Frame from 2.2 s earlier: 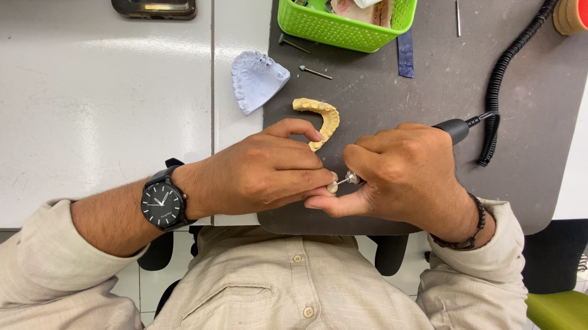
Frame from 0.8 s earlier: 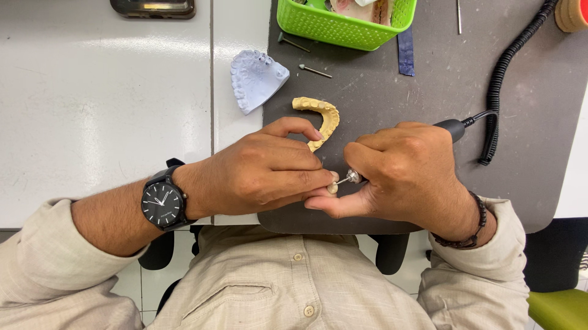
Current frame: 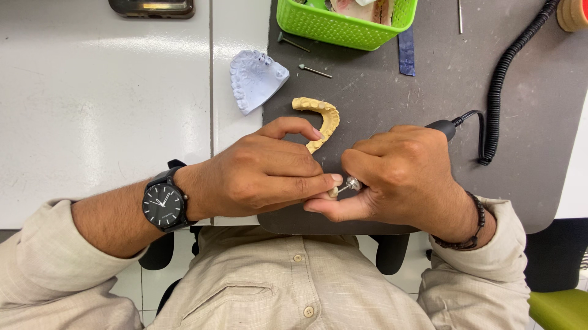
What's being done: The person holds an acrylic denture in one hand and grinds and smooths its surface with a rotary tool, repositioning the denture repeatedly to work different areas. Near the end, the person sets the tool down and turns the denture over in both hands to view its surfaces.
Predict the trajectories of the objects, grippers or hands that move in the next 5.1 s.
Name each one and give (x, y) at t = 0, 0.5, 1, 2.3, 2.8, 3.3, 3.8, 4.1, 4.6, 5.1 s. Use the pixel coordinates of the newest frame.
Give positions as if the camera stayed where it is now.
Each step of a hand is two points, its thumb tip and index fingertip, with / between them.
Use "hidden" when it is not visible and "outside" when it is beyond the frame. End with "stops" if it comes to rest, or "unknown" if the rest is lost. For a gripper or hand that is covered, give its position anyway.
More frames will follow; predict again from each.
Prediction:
left hand: (320, 195)/(335, 186) (323, 198)/(332, 189) (324, 199)/(335, 193) (323, 205)/(339, 190) stops

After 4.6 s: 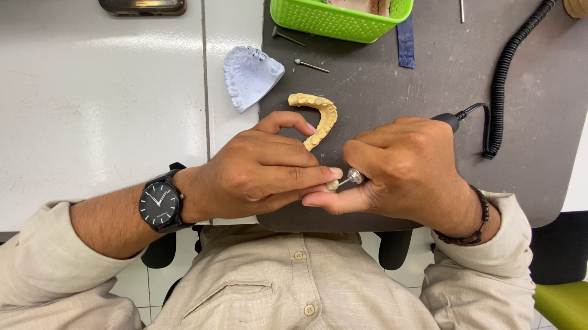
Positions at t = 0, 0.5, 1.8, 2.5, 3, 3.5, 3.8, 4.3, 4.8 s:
small ivory dental crown: (333, 185) (332, 185) (331, 187) (325, 191) (323, 191) (321, 190) stops
black corded rotary tool: (356, 176) (355, 176) (353, 177) (349, 178) (347, 180) (345, 179) (344, 183) stops
left hand: (321, 196)/(335, 180) (320, 198)/(335, 179) (319, 201)/(333, 184) (312, 202)/(327, 186) (312, 203)/(326, 184) (310, 204)/(321, 185) (309, 205)/(320, 184) (307, 206)/(315, 186) (306, 206)/(314, 186)
right hand: (309, 199)/(379, 174) (307, 201)/(377, 175) (305, 203)/(376, 178) (302, 204)/(370, 180) (300, 206)/(369, 181) (298, 205)/(370, 181) (296, 208)/(368, 183) stops

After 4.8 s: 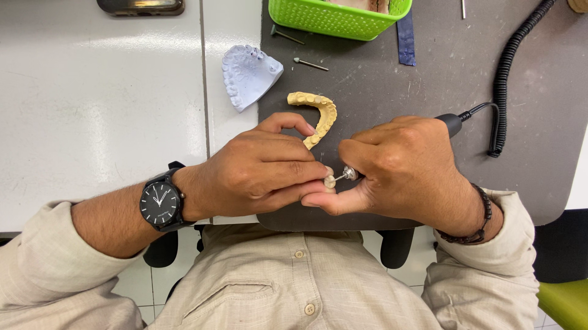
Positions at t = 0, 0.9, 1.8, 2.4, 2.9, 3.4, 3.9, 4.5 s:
small ivory dental crown: (330, 182) (330, 191) stops
black corded rotary tool: (352, 172) (351, 182) (351, 181) (352, 181) (357, 184) (356, 182) (353, 185) (351, 191)
left hand: (319, 196)/(327, 176) (319, 204)/(330, 186) (319, 205)/(328, 187) (318, 208)/(328, 190) (322, 209)/(336, 191) (322, 208)/(334, 188) (321, 210)/(329, 191) (322, 207)/(328, 188)
right hand: (308, 202)/(378, 175) (306, 206)/(373, 181) (305, 209)/(371, 181) (307, 211)/(371, 184) (309, 211)/(380, 183) (309, 209)/(381, 183) (308, 214)/(372, 189) (309, 210)/(368, 191)

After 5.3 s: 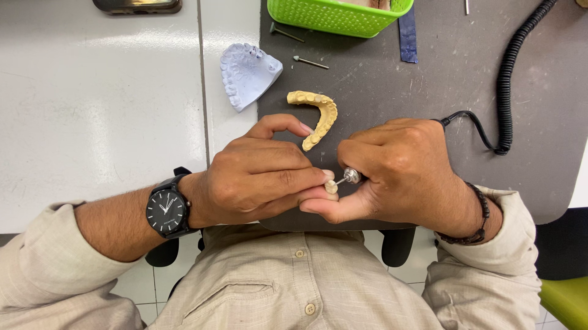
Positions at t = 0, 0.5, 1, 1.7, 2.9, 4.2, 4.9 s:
small ivory dental crown: (331, 186) (330, 184) (328, 184) (328, 181) (331, 186) (327, 148) (357, 122)
black corded rotary tool: (353, 175) (352, 179) (349, 178) (352, 173) (351, 180) (378, 161) (415, 123)
left hand: (321, 200)/(327, 180) (322, 199)/(327, 178) (318, 195)/(321, 177) (318, 194)/(319, 176) (321, 197)/(325, 182) (323, 159)/(326, 144) (355, 142)/(353, 133)
right hand: (307, 201)/(373, 177) (306, 199)/(371, 179) (306, 202)/(358, 180) (305, 201)/(366, 178) (308, 200)/(366, 181) (333, 154)/(337, 145) (370, 126)/(365, 119)

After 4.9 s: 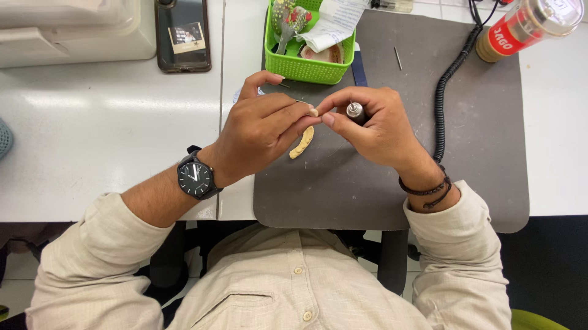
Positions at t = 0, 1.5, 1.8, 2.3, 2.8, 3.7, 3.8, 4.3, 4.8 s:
small ivory dental crown: (314, 112) (306, 125) (306, 122) (298, 113) (299, 100) (309, 114) (310, 115) (311, 117) (314, 122)
black corded rotary tool: (356, 112) (348, 125) (365, 114) (391, 95) (420, 43) (361, 151) (356, 148) (358, 150) (394, 146)
left hand: (313, 124)/(310, 117) (309, 136)/(308, 129) (307, 134)/(302, 124) (298, 122)/(296, 118) (295, 111)/(301, 96) (299, 120)/(304, 88) (299, 120)/(302, 87) (303, 127)/(307, 116) (308, 135)/(311, 125)
right hand: (324, 116)/(321, 113) (316, 133)/(314, 123) (342, 117)/(348, 108) (398, 106)/(380, 94) (430, 74)/(436, 62) (319, 122)/(336, 110) (316, 122)/(333, 110) (317, 124)/(336, 112) (362, 140)/(361, 88)

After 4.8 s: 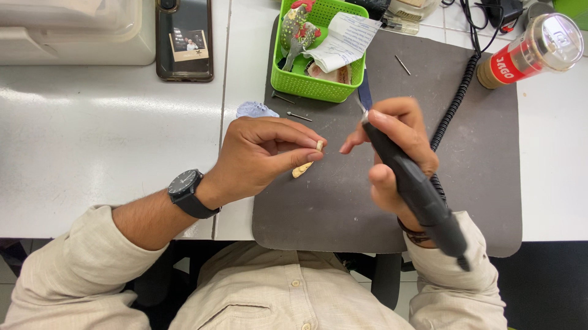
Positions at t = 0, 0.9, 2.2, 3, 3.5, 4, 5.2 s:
black corded rotary tool: (413, 185) (415, 209) (407, 219) stops
right hand: (377, 176)/(379, 119) (345, 174)/(359, 153) (334, 173)/(354, 155) (331, 175)/(348, 156) (333, 178)/(351, 157) (333, 176)/(352, 157) (334, 173)/(350, 154)

